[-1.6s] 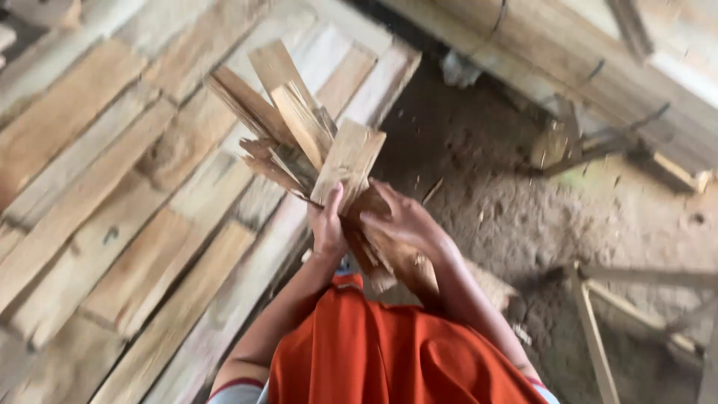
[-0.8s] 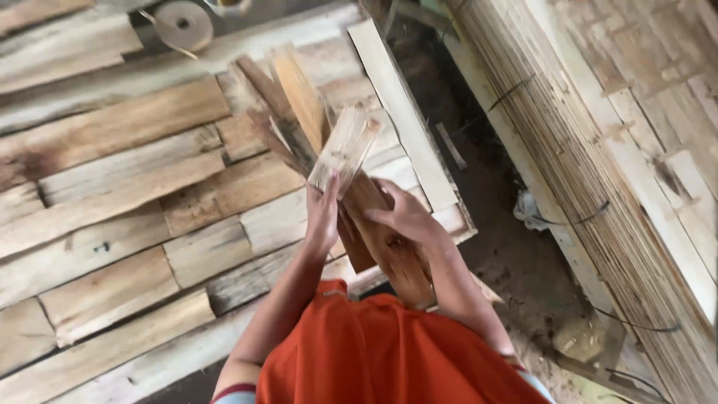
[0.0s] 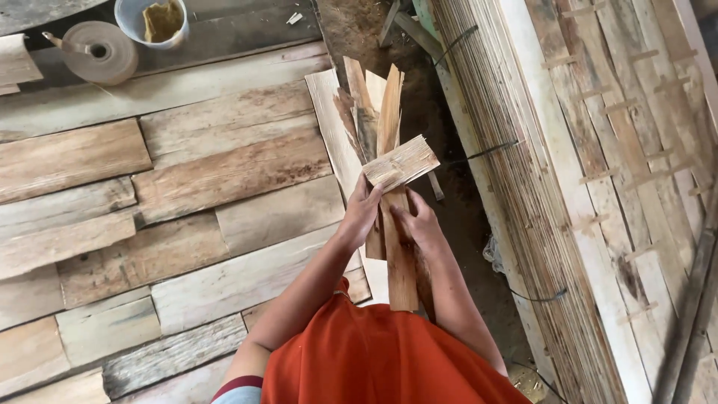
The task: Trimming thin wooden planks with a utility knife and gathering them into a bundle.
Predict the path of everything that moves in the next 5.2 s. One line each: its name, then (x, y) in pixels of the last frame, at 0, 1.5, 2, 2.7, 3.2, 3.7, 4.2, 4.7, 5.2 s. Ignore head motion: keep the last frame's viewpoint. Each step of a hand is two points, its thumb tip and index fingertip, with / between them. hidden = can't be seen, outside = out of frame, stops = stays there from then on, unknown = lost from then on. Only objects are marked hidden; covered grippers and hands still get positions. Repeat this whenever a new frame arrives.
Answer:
left hand: (387, 176)/(368, 160) (285, 188)/(269, 161) (282, 147)/(272, 121) (284, 142)/(273, 118) (326, 196)/(319, 165) (358, 264)/(363, 232) (335, 249)/(331, 217) (232, 205)/(218, 187) (231, 174)/(212, 154)
right hand: (390, 207)/(404, 190) (317, 160)/(319, 138) (313, 108)/(315, 85) (317, 108)/(316, 86) (352, 191)/(344, 166) (376, 254)/(365, 222) (367, 246)/(362, 219) (328, 179)/(327, 163) (290, 164)/(287, 144)

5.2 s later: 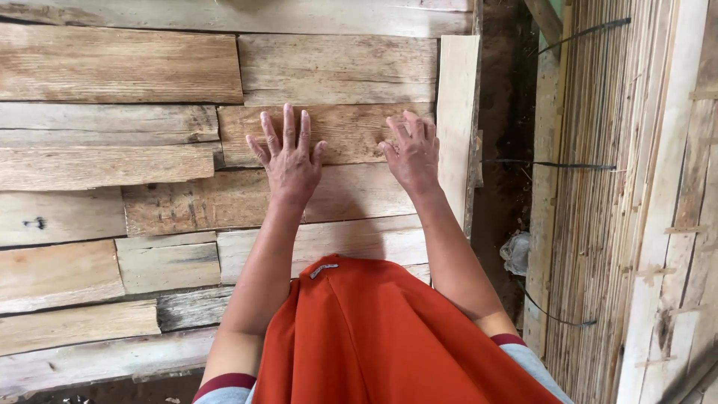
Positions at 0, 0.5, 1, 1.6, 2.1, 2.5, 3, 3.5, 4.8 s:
left hand: (324, 144)/(306, 114) (308, 224)/(298, 202) (313, 304)/(303, 288) (314, 308)/(303, 290) (316, 309)/(305, 290) (316, 307)/(305, 290) (239, 310)/(234, 303) (220, 313)/(202, 301) (272, 255)/(259, 236)
right hand: (384, 145)/(389, 122) (384, 212)/(386, 194) (363, 293)/(364, 275) (374, 297)/(380, 277) (376, 297)/(382, 277) (376, 297)/(384, 277) (306, 296)/(308, 284) (290, 296)/(293, 283) (357, 245)/(367, 231)

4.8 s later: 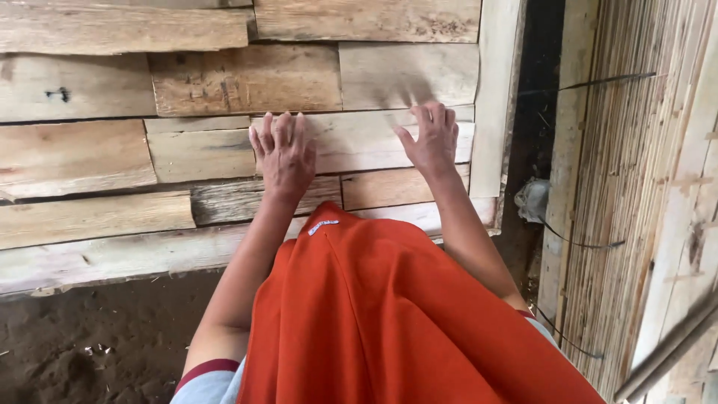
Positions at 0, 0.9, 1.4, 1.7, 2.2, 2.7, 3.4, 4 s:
left hand: (312, 143)/(301, 115) (313, 145)/(302, 115) (313, 144)/(302, 115) (314, 145)/(302, 115) (331, 171)/(315, 125) (336, 109)/(333, 89) (349, 83)/(341, 61) (345, 91)/(340, 66)
right hand: (399, 133)/(412, 115) (401, 132)/(415, 114) (400, 133)/(414, 114) (400, 132)/(414, 114) (401, 133)/(415, 114) (424, 107)/(438, 92) (458, 81)/(478, 66) (458, 79)/(477, 67)

